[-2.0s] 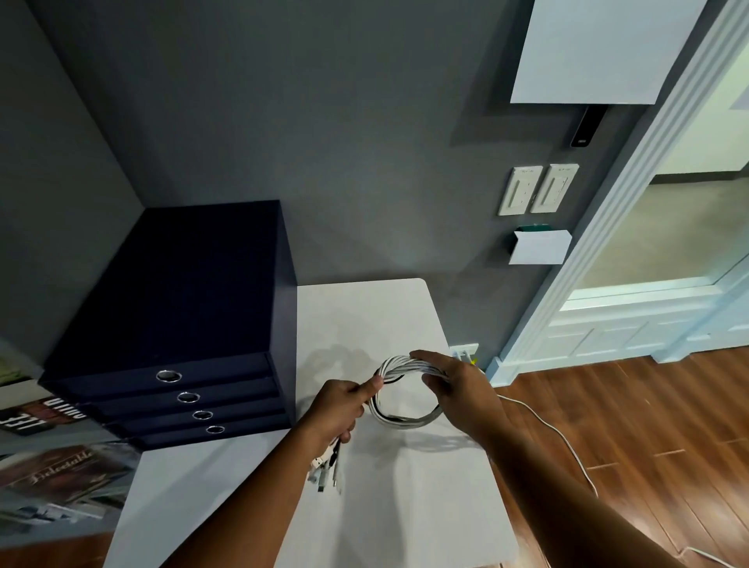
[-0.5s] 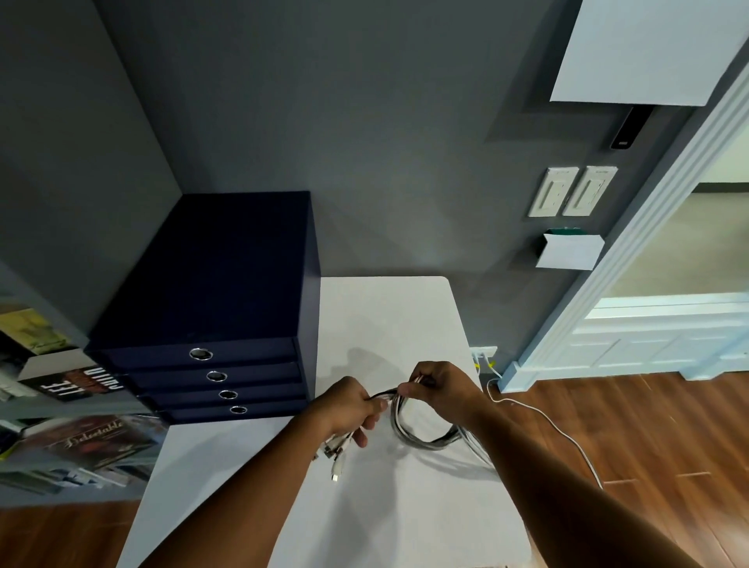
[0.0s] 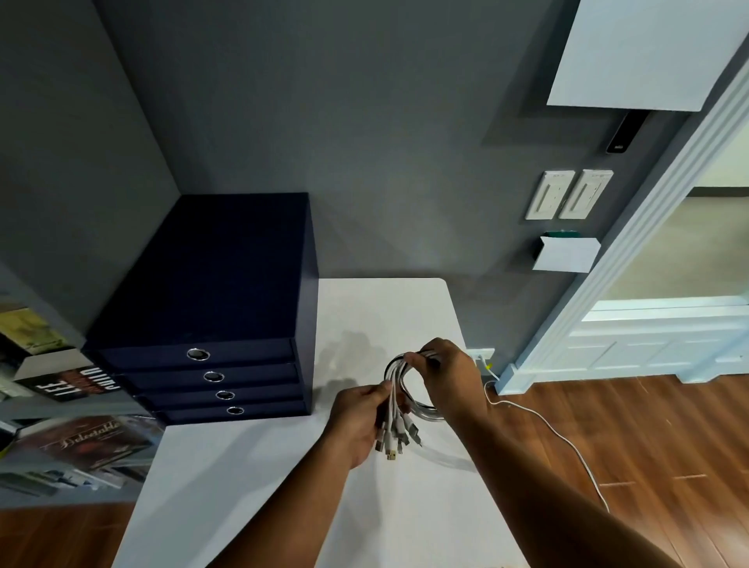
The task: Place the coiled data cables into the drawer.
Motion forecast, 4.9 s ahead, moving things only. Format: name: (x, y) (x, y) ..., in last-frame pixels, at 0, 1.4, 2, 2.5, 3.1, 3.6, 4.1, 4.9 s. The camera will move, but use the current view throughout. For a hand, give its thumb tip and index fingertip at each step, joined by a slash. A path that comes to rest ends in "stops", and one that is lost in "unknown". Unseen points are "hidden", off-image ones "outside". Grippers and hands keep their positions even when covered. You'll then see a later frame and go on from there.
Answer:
bundle of white and black data cables: (412, 398) (418, 408) (409, 407) (413, 406) (406, 410) (403, 405) (404, 401) (392, 389)
left hand: (389, 386)/(403, 400) (418, 385)/(413, 386) (380, 379)/(387, 373) (376, 393)/(381, 384) (380, 360)/(391, 392) (391, 359)/(400, 371) (388, 361)/(401, 376) (370, 343)/(386, 363)
right hand: (407, 352)/(421, 360) (403, 346)/(418, 369) (388, 349)/(399, 367) (394, 350)/(407, 367) (391, 373)/(392, 365) (421, 369)/(395, 348) (416, 370)/(408, 365) (398, 373)/(415, 338)

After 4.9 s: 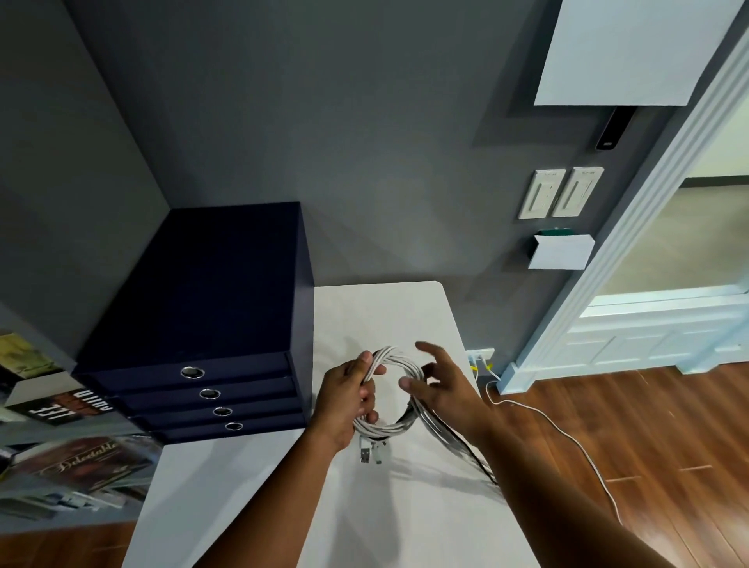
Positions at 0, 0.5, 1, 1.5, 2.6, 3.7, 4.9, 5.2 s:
bundle of white and black data cables: (391, 398) (379, 357) (380, 286) (367, 294) (368, 302) (365, 296) (375, 298) (377, 309)
left hand: (368, 352)/(384, 372) (338, 323)/(362, 336) (328, 250)/(358, 263) (307, 253)/(338, 265) (312, 269)/(340, 280) (305, 259)/(335, 272) (322, 257)/(349, 269) (323, 271)/(351, 280)
right hand: (397, 381)/(412, 345) (435, 365)/(438, 356) (462, 327)/(458, 337) (431, 363)/(441, 375) (454, 373)/(455, 381) (471, 387)/(461, 381) (421, 423)/(443, 424) (457, 404)/(458, 409)

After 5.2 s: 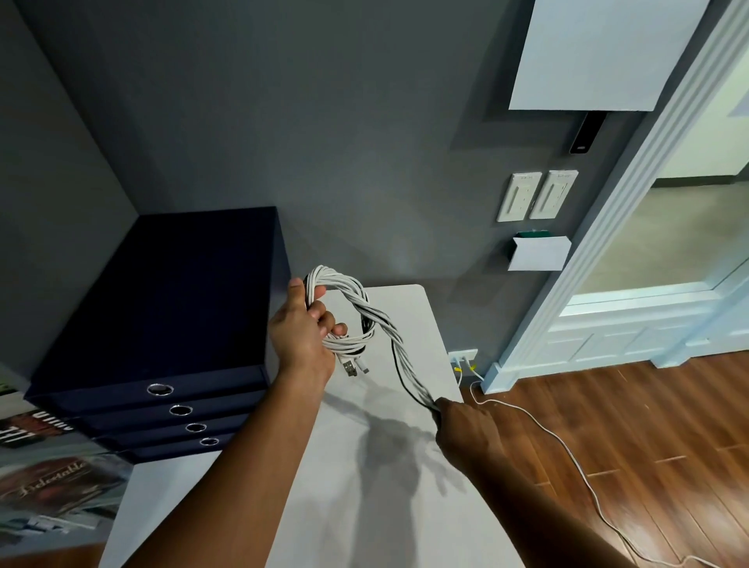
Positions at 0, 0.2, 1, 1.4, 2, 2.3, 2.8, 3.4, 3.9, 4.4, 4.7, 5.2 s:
bundle of white and black data cables: (356, 316) (361, 320) (396, 363) (405, 374) (400, 384) (397, 384) (391, 387) (381, 395) (370, 403) (381, 416) (397, 411) (407, 420)
left hand: (298, 279)/(327, 289) (303, 286)/(333, 295) (357, 344)/(365, 351) (374, 355)/(384, 361) (368, 354)/(367, 368) (392, 369)/(371, 365) (373, 376)/(363, 373) (364, 384)/(356, 380) (374, 368)/(366, 378) (358, 362)/(364, 383) (363, 365)/(371, 376) (390, 358)/(410, 385)
right hand: (439, 411)/(440, 415) (454, 405)/(451, 411) (426, 390)/(430, 404) (425, 363)/(418, 361) (414, 379)/(408, 374) (419, 372)/(408, 372) (404, 392)/(393, 404) (425, 333)/(422, 336) (381, 405)/(383, 398) (385, 417)/(407, 420) (401, 392)/(401, 400) (395, 367)/(397, 377)

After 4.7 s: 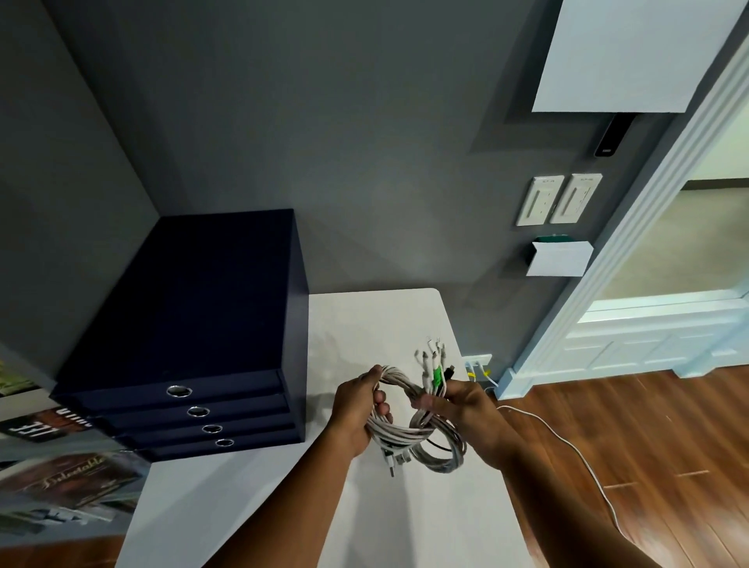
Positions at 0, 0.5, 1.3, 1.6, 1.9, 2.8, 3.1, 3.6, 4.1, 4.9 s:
bundle of white and black data cables: (414, 419) (425, 430) (446, 428) (437, 417) (413, 405) (404, 443) (399, 456) (404, 458) (401, 481) (416, 485)
left hand: (380, 371)/(388, 382) (408, 365)/(428, 393) (443, 429)/(448, 408) (425, 401)/(423, 404) (408, 387)/(407, 390) (408, 412)/(408, 418) (421, 419)/(408, 426) (428, 436)/(417, 433) (428, 459)/(417, 446) (441, 443)/(410, 447)
right hand: (419, 400)/(418, 408) (413, 375)/(415, 385) (440, 330)/(435, 339) (440, 339)/(438, 360) (411, 420)/(421, 423) (415, 415)/(434, 355) (421, 439)/(418, 411) (424, 415)/(438, 404) (435, 417)/(409, 401) (443, 408)/(416, 407)

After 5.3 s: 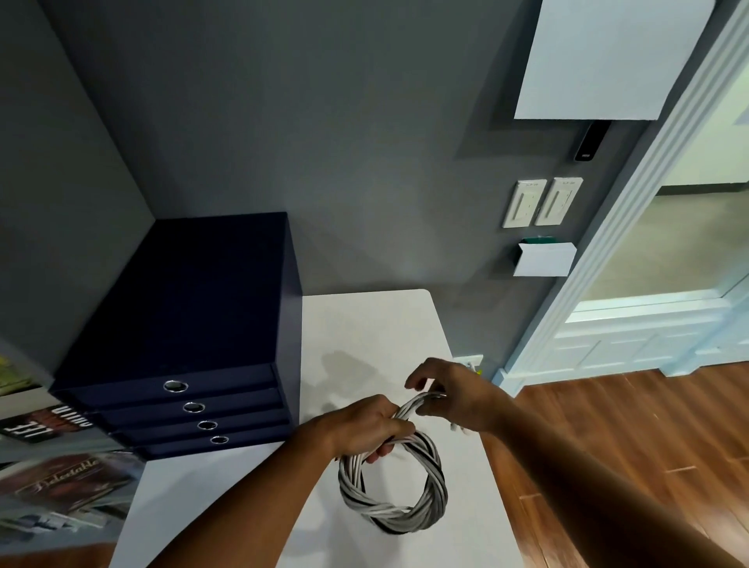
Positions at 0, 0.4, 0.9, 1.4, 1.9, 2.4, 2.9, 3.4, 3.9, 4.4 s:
bundle of white and black data cables: (393, 474) (396, 445) (390, 426) (387, 433) (385, 458) (383, 429) (380, 425) (383, 437) (384, 413) (398, 409)
left hand: (412, 425)/(391, 439) (406, 396)/(395, 421) (391, 383)/(397, 417) (403, 384)/(403, 423) (408, 409)/(391, 426) (386, 376)/(384, 402) (397, 368)/(393, 400) (412, 388)/(393, 397) (384, 353)/(382, 378) (415, 394)/(403, 372)
right hand: (417, 410)/(409, 391) (420, 390)/(423, 353) (419, 393)/(413, 355) (403, 389)/(392, 385) (424, 401)/(430, 407) (404, 371)/(393, 360) (405, 373)/(398, 370) (422, 387)/(426, 376) (399, 353)/(396, 360) (417, 336)/(412, 344)

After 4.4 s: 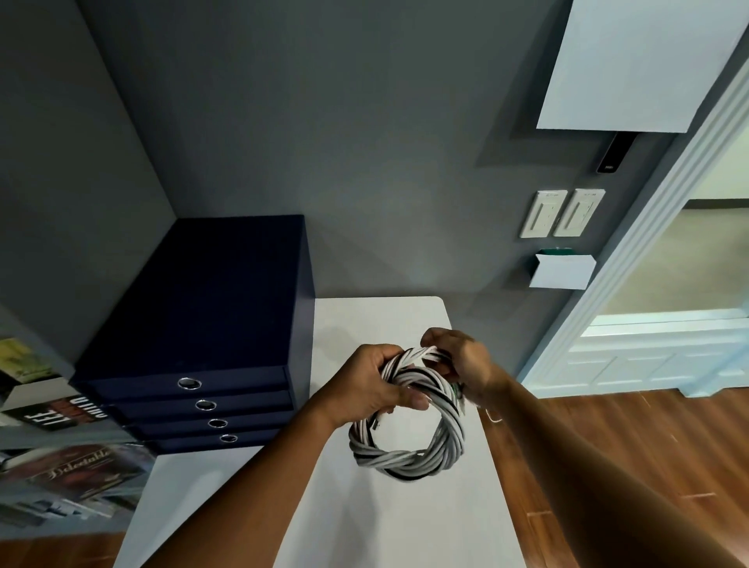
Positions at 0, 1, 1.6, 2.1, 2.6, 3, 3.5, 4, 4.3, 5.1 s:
bundle of white and black data cables: (408, 418) (401, 410) (388, 408) (376, 400) (382, 400) (388, 406) (399, 409) (407, 402) (409, 400) (394, 425)
left hand: (427, 405)/(415, 381) (404, 379)/(397, 376) (390, 376)/(380, 383) (383, 370)/(361, 382) (399, 372)/(381, 365) (402, 380)/(388, 358) (396, 440)/(399, 371) (391, 417)/(396, 368) (392, 429)/(398, 377) (386, 427)/(393, 382)
right hand: (430, 345)/(425, 353) (396, 400)/(387, 411) (446, 354)/(434, 349) (369, 398)/(391, 380) (383, 396)/(394, 392) (385, 402)/(382, 407) (390, 407)/(389, 411) (413, 392)/(416, 403) (412, 399)/(404, 410) (406, 422)/(424, 434)

